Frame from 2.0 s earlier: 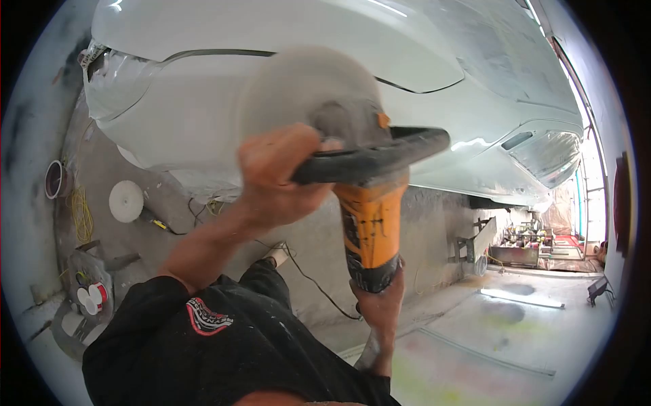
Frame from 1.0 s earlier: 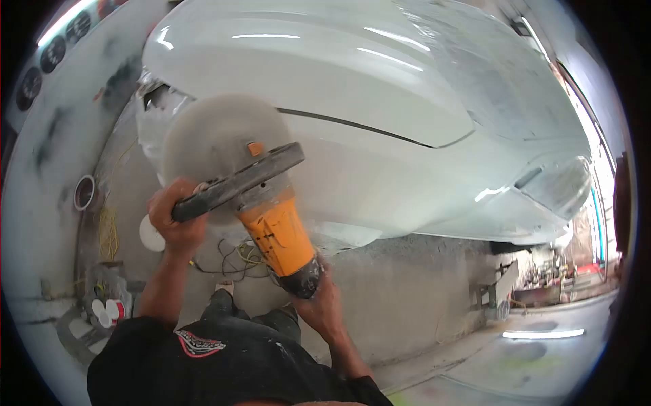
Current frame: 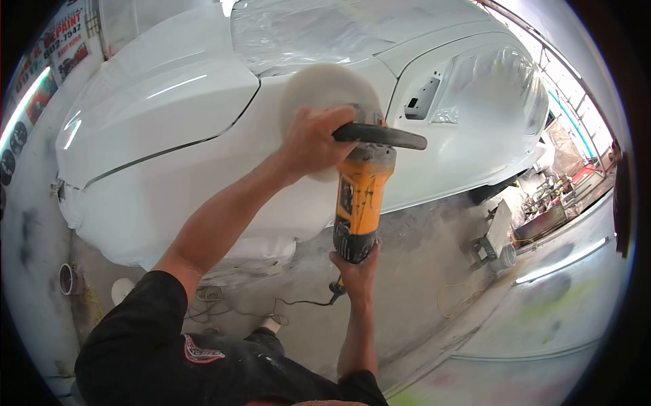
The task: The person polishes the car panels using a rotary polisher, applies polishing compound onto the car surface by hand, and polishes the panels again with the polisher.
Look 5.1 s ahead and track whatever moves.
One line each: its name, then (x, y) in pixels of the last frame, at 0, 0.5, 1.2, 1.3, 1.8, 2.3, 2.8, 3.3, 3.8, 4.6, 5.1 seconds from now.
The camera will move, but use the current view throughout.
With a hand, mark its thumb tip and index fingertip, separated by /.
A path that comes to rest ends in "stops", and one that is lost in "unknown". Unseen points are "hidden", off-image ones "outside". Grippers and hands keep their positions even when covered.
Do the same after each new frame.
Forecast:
orange rotary polisher with wool pad: (363, 173) (291, 218) (222, 289) (220, 292) (201, 315) (169, 341) (191, 346) (192, 343) (197, 357) (219, 365) (221, 372)
left hand: (352, 134)/(341, 130) (264, 190)/(246, 201) (199, 293)/(193, 292) (206, 297)/(200, 291) (204, 308)/(192, 309) (156, 352)/(154, 362) (178, 366)/(182, 375) (173, 361)/(164, 364) (177, 369)/(176, 372) (208, 372)/(211, 373) (207, 371)/(208, 370)
right hand: (332, 255)/(362, 233) (288, 283)/(319, 256) (230, 341)/(252, 315) (233, 345)/(251, 320) (277, 315)/(276, 313) (282, 302)/(279, 296) (257, 293)/(260, 297) (242, 318)/(229, 310) (229, 337)/(226, 333) (235, 337)/(234, 335) (237, 332)/(239, 329)

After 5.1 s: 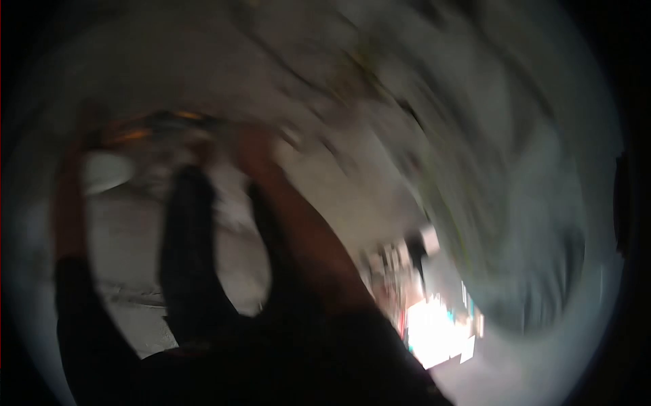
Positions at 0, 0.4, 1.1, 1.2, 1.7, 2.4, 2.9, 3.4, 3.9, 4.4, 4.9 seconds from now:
orange rotary polisher with wool pad: (127, 135) (124, 98) (52, 87) stops
left hand: (109, 112)/(111, 108) (89, 75)/(86, 71) (76, 180)/(73, 168) (94, 207)/(91, 194) (139, 270)/(137, 261) (71, 238)/(65, 222) (38, 217)/(42, 201) unknown
right hand: (233, 152)/(239, 146) (238, 57)/(257, 40) unknown

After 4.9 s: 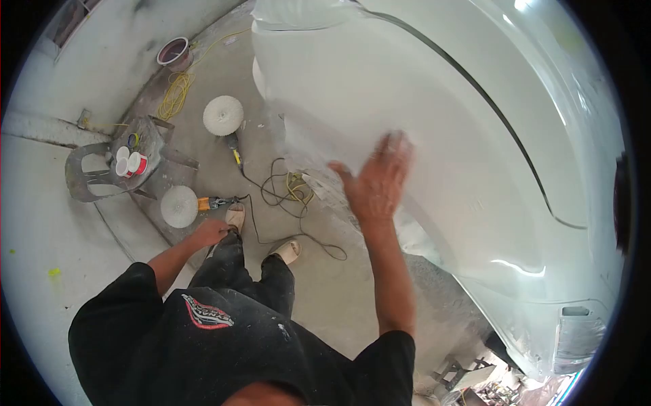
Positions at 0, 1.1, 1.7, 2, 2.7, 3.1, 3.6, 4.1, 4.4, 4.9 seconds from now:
dark grey rotary polisher with wool pad: (231, 138) (231, 138) (231, 138) (231, 138) (231, 138) (231, 138) (231, 138) (231, 138) (227, 115) (208, 117)
left hand: (225, 235)/(226, 230) (226, 216)/(227, 213) (256, 244)/(256, 240) (225, 237)/(226, 234) (169, 226)/(171, 222) (160, 193)/(161, 190) (193, 125)/(191, 118) (216, 119)/(215, 115) (217, 114)/(218, 115) (202, 137)/(207, 129)
right hand: (335, 162)/(397, 136) (497, 277)/(498, 285) (423, 232)/(469, 211) (553, 256)/(563, 263) (457, 204)/(471, 207) (442, 185)/(462, 184) (363, 150)/(400, 157) (370, 121)/(406, 110) (315, 83)/(351, 73) (306, 97)/(352, 97)

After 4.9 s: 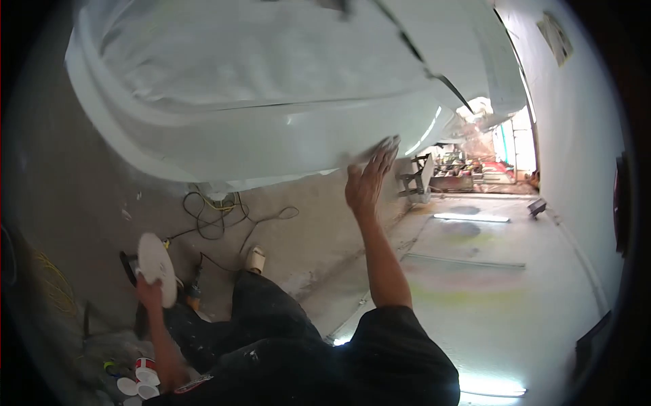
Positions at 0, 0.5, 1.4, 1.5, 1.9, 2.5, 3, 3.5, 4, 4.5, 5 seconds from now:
dark grey rotary polisher with wool pad: (151, 266) (325, 298) (406, 252) (417, 248) (459, 237) (433, 228) (396, 218) (396, 204) (402, 195) (425, 179) (453, 157)
left hand: (157, 282)/(146, 270) (341, 318)/(328, 299) (508, 289)/(507, 272) (516, 283)/(514, 269) (540, 281)/(536, 267) (472, 241)/(475, 234) (440, 238)/(442, 229) (454, 232)/(464, 219) (458, 219)/(462, 208) (463, 193)/(469, 188) (490, 169)/(490, 170)
right hand: (349, 163)/(390, 139) (367, 193)/(369, 179) (397, 266)/(398, 248) (401, 275)/(404, 255) (409, 282)/(413, 271) (437, 291)/(419, 273) (390, 269)/(387, 256) (387, 263)/(384, 244) (398, 256)/(390, 241) (422, 221)/(417, 210) (446, 194)/(442, 187)

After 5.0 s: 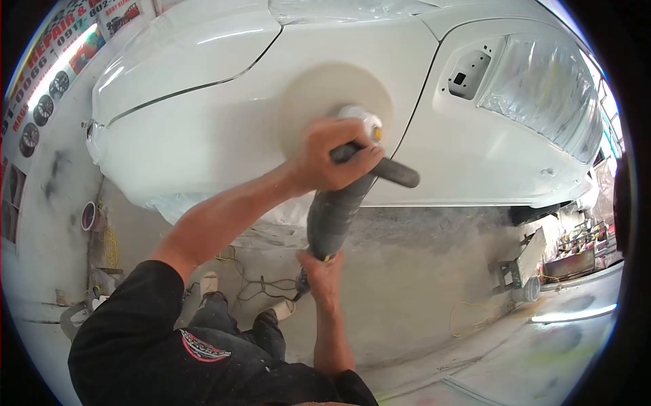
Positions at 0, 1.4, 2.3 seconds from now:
dark grey rotary polisher with wool pad: (345, 178) (301, 140) (457, 58)
left hand: (375, 153)/(364, 154) (282, 109)/(278, 110) (469, 10)/(459, 18)
right hand: (300, 254)/(312, 243) (296, 229)/(308, 223) (421, 163)/(431, 145)

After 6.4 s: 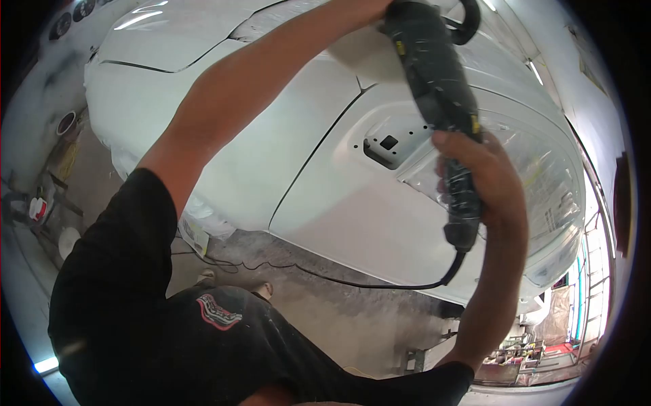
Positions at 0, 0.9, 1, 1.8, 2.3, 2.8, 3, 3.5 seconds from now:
dark grey rotary polisher with wool pad: (427, 66) (478, 132) (457, 138) (185, 46) (290, 58) (206, 61) (162, 57) (204, 69)
left hand: outside (514, 73)/(507, 66) (503, 73)/(487, 78) outside outside outside outside outside
right hand: (436, 135)/(438, 141) (432, 225)/(442, 207) (410, 237)/(424, 218) (170, 120)/(197, 119) (261, 134)/(282, 129) (185, 133)/(218, 124) (148, 125)/(180, 118) (181, 148)/(213, 129)

